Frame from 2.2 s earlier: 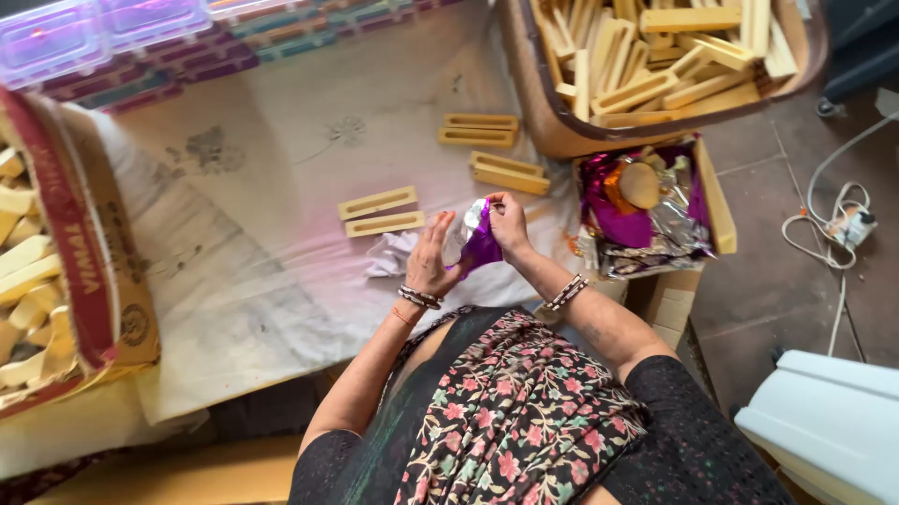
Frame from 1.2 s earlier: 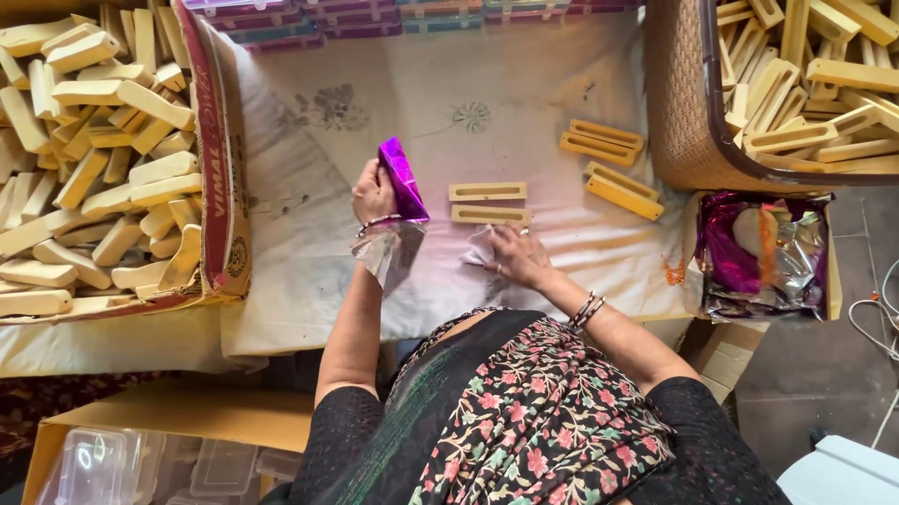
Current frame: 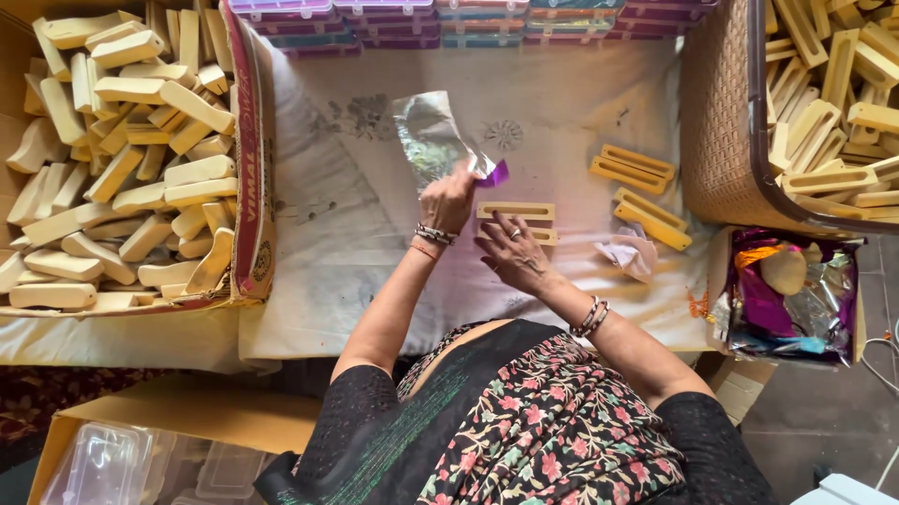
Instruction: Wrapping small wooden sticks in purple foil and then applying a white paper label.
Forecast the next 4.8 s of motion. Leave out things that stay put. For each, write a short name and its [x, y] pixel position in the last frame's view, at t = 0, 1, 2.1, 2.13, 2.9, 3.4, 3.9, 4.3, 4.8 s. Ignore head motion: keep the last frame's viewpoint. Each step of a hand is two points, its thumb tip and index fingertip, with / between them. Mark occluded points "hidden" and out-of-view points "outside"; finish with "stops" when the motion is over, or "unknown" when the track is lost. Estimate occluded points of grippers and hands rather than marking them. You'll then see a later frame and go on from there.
purple and silver foil sheet: [437, 137] [495, 186] [506, 183] [506, 183] [507, 189] [506, 186] [507, 187] [507, 188] [500, 178]
slotted wooden stick: [515, 210] [565, 207] [493, 224] [493, 224] [505, 222] [489, 232] [482, 238] [498, 228] [499, 206]
slotted wooden stick: [520, 234] [562, 211] [492, 235] [492, 236] [494, 241] [488, 241] [481, 245] [496, 234] [498, 210]
left hand: [473, 179]/[471, 178] [494, 252]/[498, 244] [482, 237]/[485, 220] [480, 238]/[483, 218] [476, 241]/[470, 220] [480, 246]/[472, 217] [476, 252]/[470, 213] [478, 257]/[480, 240] [498, 256]/[497, 232]
right hand: [484, 261]/[475, 238] [573, 229]/[583, 214] [510, 251]/[505, 227] [508, 253]/[505, 227] [531, 224]/[528, 220] [515, 234]/[508, 227] [502, 257]/[504, 231] [514, 248]/[519, 229] [517, 227]/[519, 205]

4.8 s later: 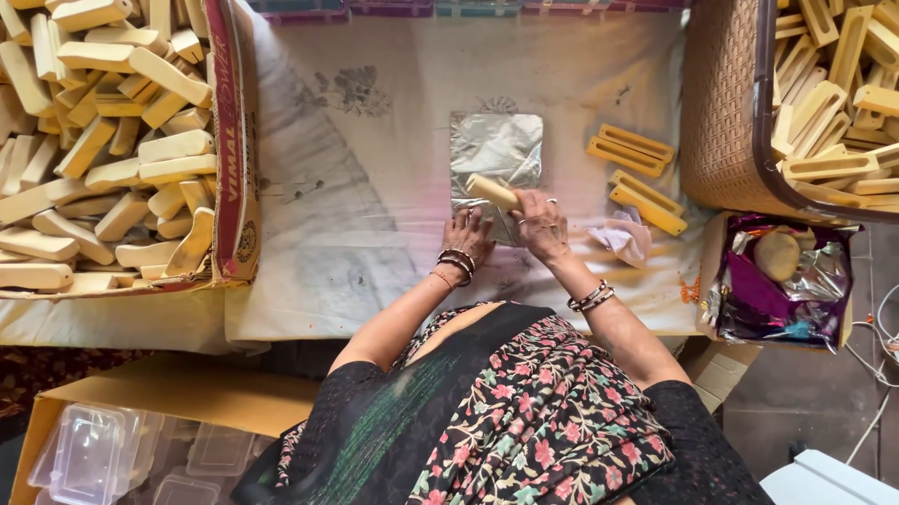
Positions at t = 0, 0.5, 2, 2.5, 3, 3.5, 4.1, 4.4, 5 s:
purple and silver foil sheet: [496, 163] [498, 164] [497, 171] [503, 172] [497, 165] [496, 163] [504, 190] stops
slotted wooden stick: [494, 192] [487, 213] hidden hidden hidden hidden hidden hidden hidden
slotted wooden stick: [493, 196] [487, 220] hidden hidden hidden hidden hidden hidden hidden
left hand: [492, 243]/[491, 219] [476, 230]/[474, 201] [478, 205]/[483, 203] [483, 211]/[486, 200] [474, 205]/[484, 189] [481, 207]/[480, 185] [477, 221]/[481, 209] [481, 222]/[483, 200] [478, 203]/[483, 192]
right hand: [512, 213]/[514, 191] [506, 229]/[503, 204] [521, 204]/[521, 200] [545, 190]/[547, 179] [517, 207]/[509, 197] [509, 207]/[508, 182] [519, 225]/[519, 206] [522, 220]/[519, 205] [516, 217]/[524, 200]

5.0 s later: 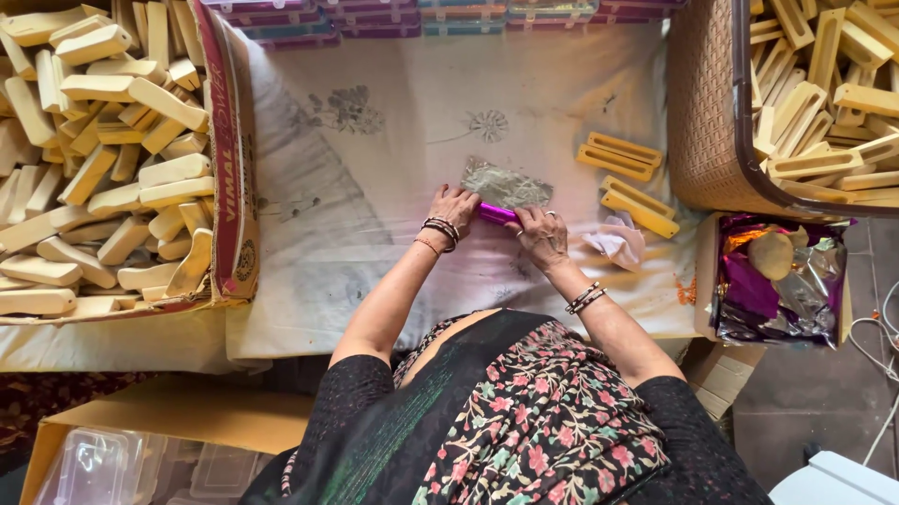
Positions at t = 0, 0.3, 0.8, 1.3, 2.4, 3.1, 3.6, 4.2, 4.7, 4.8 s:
purple and silver foil sheet: [500, 202] [499, 206] [496, 218] [495, 212] [495, 221] [502, 208] [487, 217] [486, 232] [575, 172] [606, 144]
left hand: [471, 213]/[476, 203] [474, 222]/[477, 210] [478, 238]/[475, 214] [471, 219]/[471, 203] [470, 228]/[475, 207] [481, 224]/[491, 190] [487, 216]/[486, 212] [475, 214]/[472, 209] [435, 211]/[434, 205] [436, 213]/[436, 207]
right hand: [509, 226]/[516, 209] [514, 234]/[514, 211] [518, 229]/[518, 219] [515, 227]/[517, 206] [519, 234]/[518, 215] [529, 225]/[511, 234] [516, 231]/[503, 223] [510, 257]/[507, 233] [589, 204]/[594, 187] [614, 179]/[627, 162]

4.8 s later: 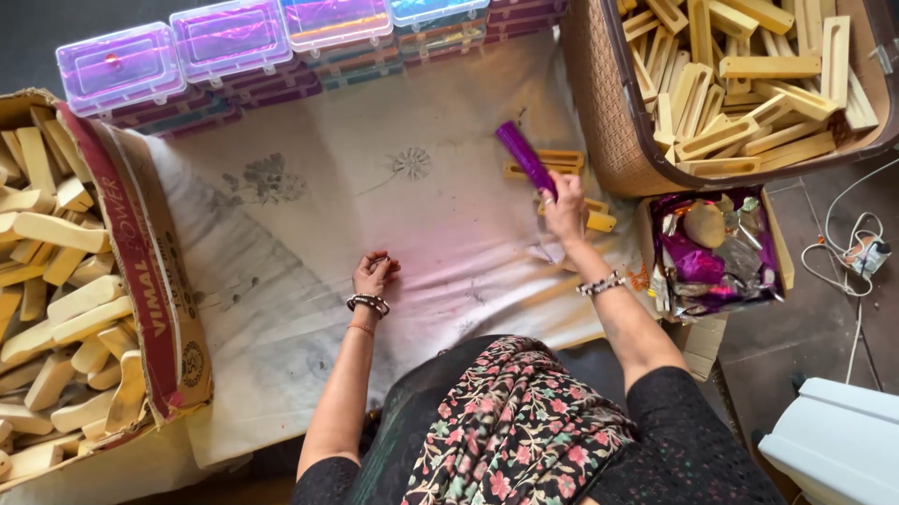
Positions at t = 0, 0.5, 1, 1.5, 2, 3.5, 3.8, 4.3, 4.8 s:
purple and silver foil sheet: [527, 159] [566, 105] [573, 102] [570, 100] [567, 102] [459, 248] [462, 250] [457, 261] [431, 271]
slotted wooden stick: [559, 159] [559, 159] [559, 159] [559, 159] [559, 159] [559, 159] [559, 159] [559, 159] [541, 163]
left hand: [386, 257]/[385, 251] [388, 258]/[388, 250] [390, 257]/[391, 250] [388, 258]/[389, 251] [387, 259]/[389, 252] [425, 247]/[425, 238] [424, 245]/[420, 245] [426, 270]/[430, 256] [408, 284]/[408, 271]
right hand: [543, 189]/[550, 171] [582, 128]/[589, 131] [584, 134]/[584, 130] [581, 132]/[584, 126] [581, 131]/[582, 126] [507, 242]/[489, 235] [499, 259]/[490, 237] [496, 254]/[487, 239] [536, 202]/[551, 146]

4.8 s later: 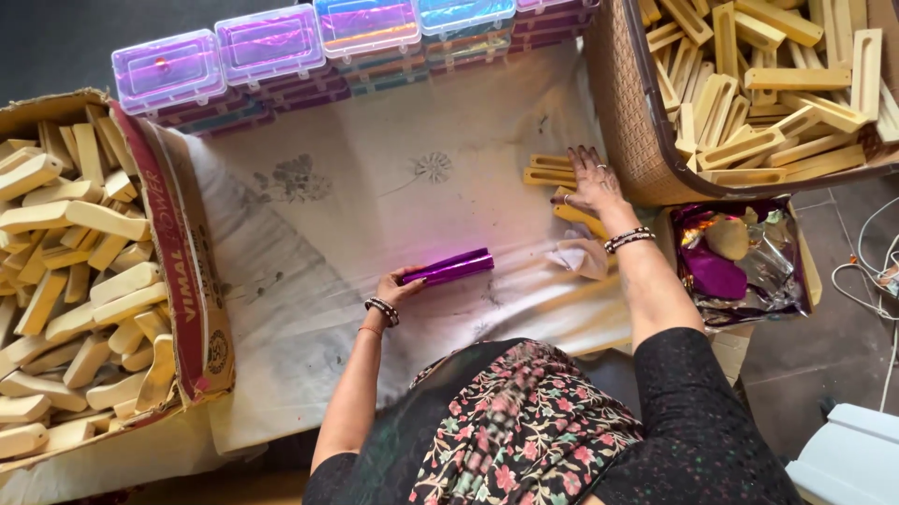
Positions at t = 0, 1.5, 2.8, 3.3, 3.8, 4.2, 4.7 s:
purple and silver foil sheet: [447, 268] [460, 276] [593, 152] [601, 154] [594, 158] stops
slotted wooden stick: [559, 163] [552, 200] [552, 200] [552, 200] [551, 195] [534, 191] [453, 249]
slotted wooden stick: [555, 178] [545, 213] [545, 213] [545, 213] [542, 207] [530, 205] [463, 262]
pair of slotted wooden sticks: [577, 213] [577, 213] [577, 213] [577, 213] [577, 213] [571, 243] [569, 248]
left hand: [423, 280]/[424, 267] [431, 273]/[435, 265] [414, 270]/[417, 262] [415, 270]/[419, 262] [415, 264]/[419, 256] [412, 263]/[416, 255] [409, 263]/[410, 255]
right hand: [553, 202]/[570, 146] [487, 288]/[481, 265] [598, 181]/[611, 170] [599, 187]/[612, 179] [561, 208]/[575, 186] [535, 219]/[543, 184] [470, 276]/[461, 239]

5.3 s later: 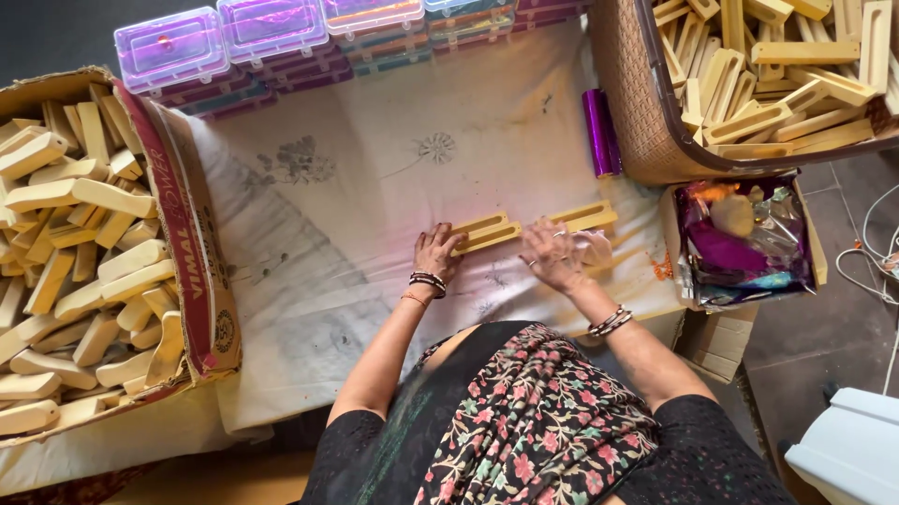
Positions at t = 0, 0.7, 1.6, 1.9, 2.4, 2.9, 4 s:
slotted wooden stick: [479, 226] [465, 240] [469, 248] [467, 242] [496, 204] [471, 254] [473, 240]
slotted wooden stick: [487, 238] [479, 260] [470, 254] [468, 249] [466, 251] [469, 261] [475, 249]
left hand: [462, 260]/[465, 234] [438, 270]/[433, 248] [447, 264]/[438, 240] [439, 262]/[430, 241] [438, 255]/[439, 241] [439, 253]/[443, 250] [459, 257]/[457, 237]
right hand: [521, 257]/[524, 230] [506, 262]/[505, 254] [507, 252]/[492, 239] [512, 251]/[500, 221] [523, 220]/[516, 215] [497, 250]/[488, 246] [500, 245]/[483, 227]

